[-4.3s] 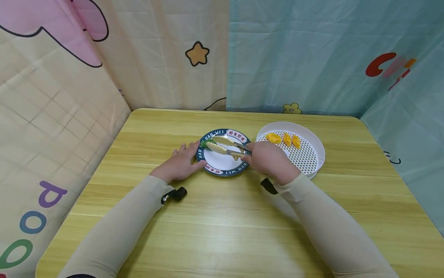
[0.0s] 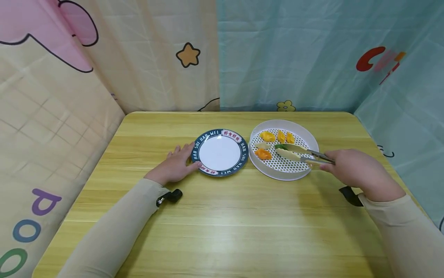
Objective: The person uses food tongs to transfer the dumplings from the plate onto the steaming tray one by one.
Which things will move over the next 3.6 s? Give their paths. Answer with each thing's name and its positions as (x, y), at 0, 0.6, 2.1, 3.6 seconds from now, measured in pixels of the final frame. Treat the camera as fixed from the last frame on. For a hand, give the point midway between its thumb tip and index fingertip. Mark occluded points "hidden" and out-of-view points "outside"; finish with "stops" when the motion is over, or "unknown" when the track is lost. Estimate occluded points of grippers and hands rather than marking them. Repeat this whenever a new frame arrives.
metal food tongs with yellow tips: (306, 156) (308, 153) (237, 159) (239, 166)
right hand: (324, 168) (324, 166) (249, 168) (252, 182)

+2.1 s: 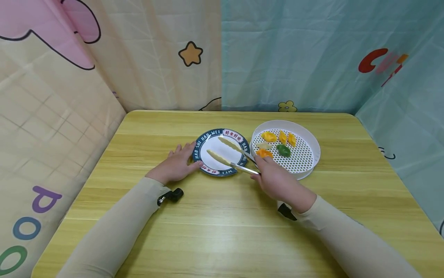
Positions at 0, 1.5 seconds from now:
right hand: (250, 168) (254, 182)

